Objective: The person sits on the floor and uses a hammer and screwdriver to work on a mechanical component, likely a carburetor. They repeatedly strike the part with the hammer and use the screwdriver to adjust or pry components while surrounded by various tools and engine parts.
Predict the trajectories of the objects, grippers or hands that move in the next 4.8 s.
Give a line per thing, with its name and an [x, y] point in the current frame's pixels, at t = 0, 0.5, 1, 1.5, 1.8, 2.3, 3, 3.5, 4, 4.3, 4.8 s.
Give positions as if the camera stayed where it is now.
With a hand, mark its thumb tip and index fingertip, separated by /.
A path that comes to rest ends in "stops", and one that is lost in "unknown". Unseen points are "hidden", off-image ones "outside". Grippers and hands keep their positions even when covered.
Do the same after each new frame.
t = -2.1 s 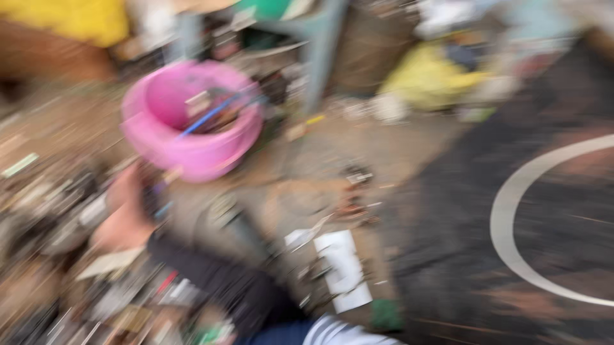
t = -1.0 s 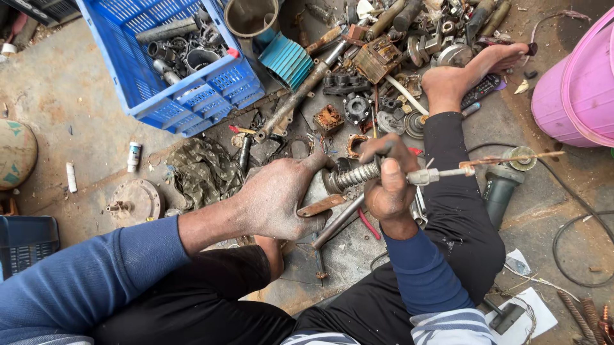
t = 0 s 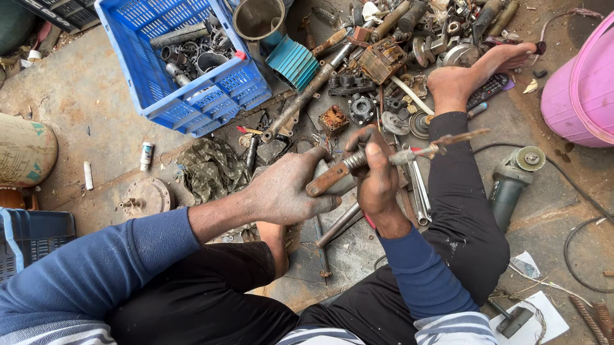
metal part with spring, rod and yellow cap: [353, 163] [354, 151] [364, 172] [365, 178] [361, 174] [355, 164] [347, 180] [348, 184] [349, 183] [350, 174] [352, 181]
left hand: [334, 204]/[325, 169] [343, 187]/[351, 124] [354, 201]/[372, 151] [346, 203]/[374, 152] [342, 201]/[364, 149] [332, 188]/[339, 143] [333, 216]/[335, 166] [333, 215]/[330, 174] [327, 212]/[322, 173] [329, 205]/[325, 159] [328, 213]/[327, 165]
right hand: [374, 143]/[352, 148] [386, 130]/[363, 141] [388, 136]/[362, 137] [341, 183]/[345, 155] [384, 146]/[354, 141] [392, 141]/[372, 154] [365, 173]/[354, 169] [369, 178]/[357, 175] [370, 180]/[358, 176] [375, 169]/[362, 169] [380, 179]/[365, 173]

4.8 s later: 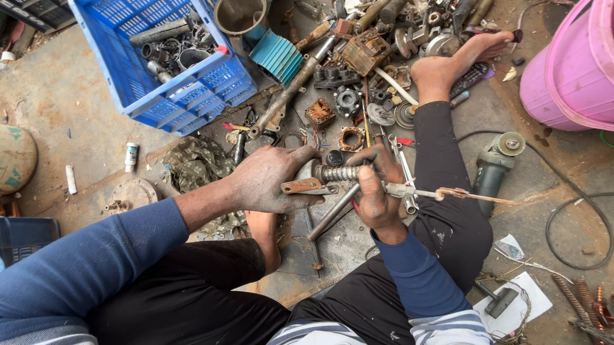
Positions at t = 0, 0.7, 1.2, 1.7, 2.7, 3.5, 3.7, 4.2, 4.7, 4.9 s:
metal part with spring, rod and yellow cap: [340, 174] [332, 183] [334, 182] [343, 187] [341, 184] [343, 183] [346, 182] [343, 190] [346, 189] [348, 176]
left hand: [317, 208]/[314, 159] [305, 213]/[317, 173] [310, 209]/[316, 171] [310, 221]/[323, 187] [303, 216]/[320, 183] [303, 210]/[320, 165] [312, 211]/[323, 166] [314, 217]/[317, 172] [299, 204]/[313, 166] [297, 192]/[306, 160]
right hand: [366, 170]/[352, 165] [355, 174]/[345, 171] [357, 169]/[346, 170] [379, 186]/[360, 180] [371, 191]/[359, 178] [372, 182]/[359, 174] [375, 181]/[362, 174] [368, 194]/[359, 183] [372, 197]/[363, 178] [378, 178]/[360, 149]

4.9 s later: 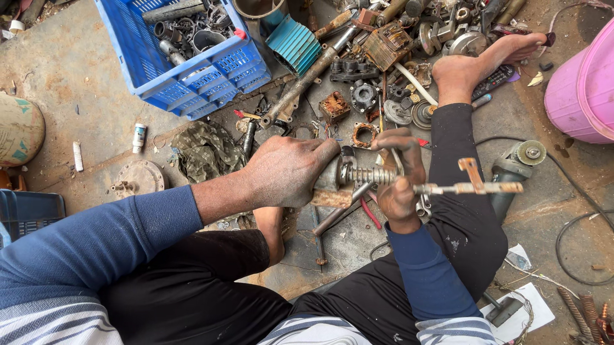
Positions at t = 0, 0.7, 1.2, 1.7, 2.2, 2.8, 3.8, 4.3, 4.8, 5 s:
metal part with spring, rod and yellow cap: [367, 175] [366, 167] [367, 166] [365, 165] [364, 159] [357, 158] [357, 170] [348, 144] [302, 158] [327, 160]
left hand: [312, 187]/[325, 155] [309, 173]/[320, 150] [317, 158]/[330, 134] [315, 154]/[326, 132] [304, 167]/[314, 144] [304, 174]/[319, 140] [310, 171]/[313, 141] [306, 171]/[302, 135] [301, 154]/[306, 126] [306, 151]/[349, 137]
right hand: [402, 180]/[382, 148] [403, 169]/[379, 126] [399, 173]/[369, 126] [397, 170]/[370, 125] [402, 158]/[362, 131] [402, 166]/[366, 135] [388, 178]/[378, 129] [382, 126]/[356, 131] [325, 157]/[336, 128] [313, 174]/[319, 137]

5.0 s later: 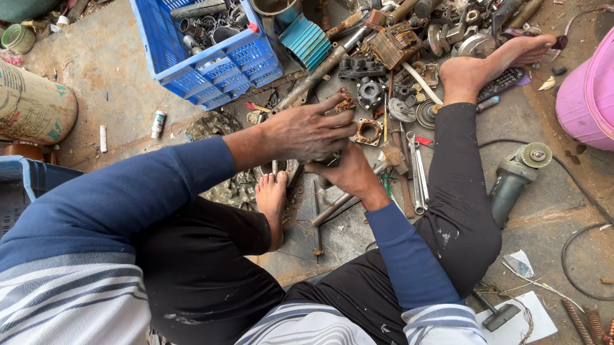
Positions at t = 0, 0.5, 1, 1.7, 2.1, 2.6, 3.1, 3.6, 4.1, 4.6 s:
metal part with spring, rod and yellow cap: [321, 157] [355, 147] [339, 144] [304, 170] [305, 171] [306, 171] [300, 176] [296, 172] [291, 146] [302, 150]
rusty hammer with steel handle: [343, 201] [343, 201] [343, 201] [343, 201] [377, 181] [389, 179] [349, 157] [321, 169] [321, 164] [263, 107]
left hand: [302, 148]/[344, 137] [251, 97]/[254, 63] [269, 154]/[268, 129] [290, 190]/[288, 183] [292, 190]/[289, 185] [293, 190]/[288, 188] [290, 188]/[286, 187] [290, 184]/[286, 191] [281, 152]/[269, 156] [281, 164]/[276, 160]
right hand: [306, 169]/[316, 135] [376, 129]/[365, 126] [366, 133]/[359, 132] [316, 160]/[320, 164] [375, 184]/[395, 186] [395, 173]/[399, 175] [359, 178]/[367, 172] [336, 192]/[347, 188] [334, 185]/[347, 177] [303, 142]/[310, 127]

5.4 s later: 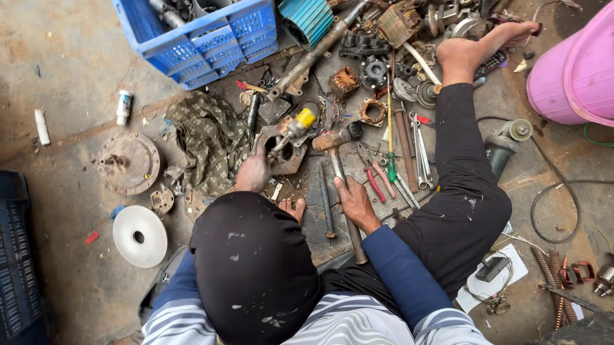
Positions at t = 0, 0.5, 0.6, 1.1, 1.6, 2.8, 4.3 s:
metal part with spring, rod and yellow cap: [286, 140] [287, 147] [287, 148] [289, 150] [285, 137] [265, 135] [291, 127]
rusty hammer with steel handle: [339, 172] [328, 165] [325, 162] [315, 152] [363, 149] [371, 158] [377, 159]
left hand: [271, 158]/[262, 157] [276, 167]/[263, 168] [277, 168]/[263, 169] [283, 172]/[265, 173] [284, 148]/[262, 130] [233, 109]/[230, 119] [281, 145]/[263, 134]
right hand: [336, 179]/[337, 191] [326, 176]/[336, 184] [324, 172]/[335, 181] [319, 166]/[329, 168] [360, 157]/[359, 169] [368, 159]/[361, 172] [373, 159]/[364, 168]

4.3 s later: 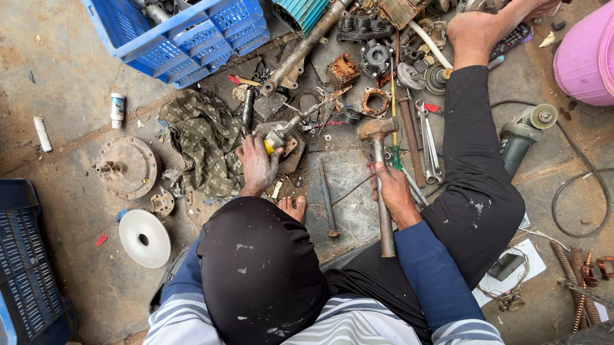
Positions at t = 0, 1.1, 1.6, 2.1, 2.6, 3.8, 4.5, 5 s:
metal part with spring, rod and yellow cap: [291, 127] [293, 127] [302, 124] [302, 122] [304, 124] [307, 124] [299, 126] [298, 128]
rusty hammer with steel handle: [380, 164] [308, 149] [355, 125] [388, 96] [354, 112] [354, 120] [333, 140] [335, 147]
right hand: [377, 161]/[369, 171] [314, 165]/[324, 157] [339, 159]/[333, 143] [365, 150]/[356, 138] [353, 142]/[360, 143] [355, 134]/[364, 150] [335, 157]/[339, 164] [338, 156]/[350, 159]

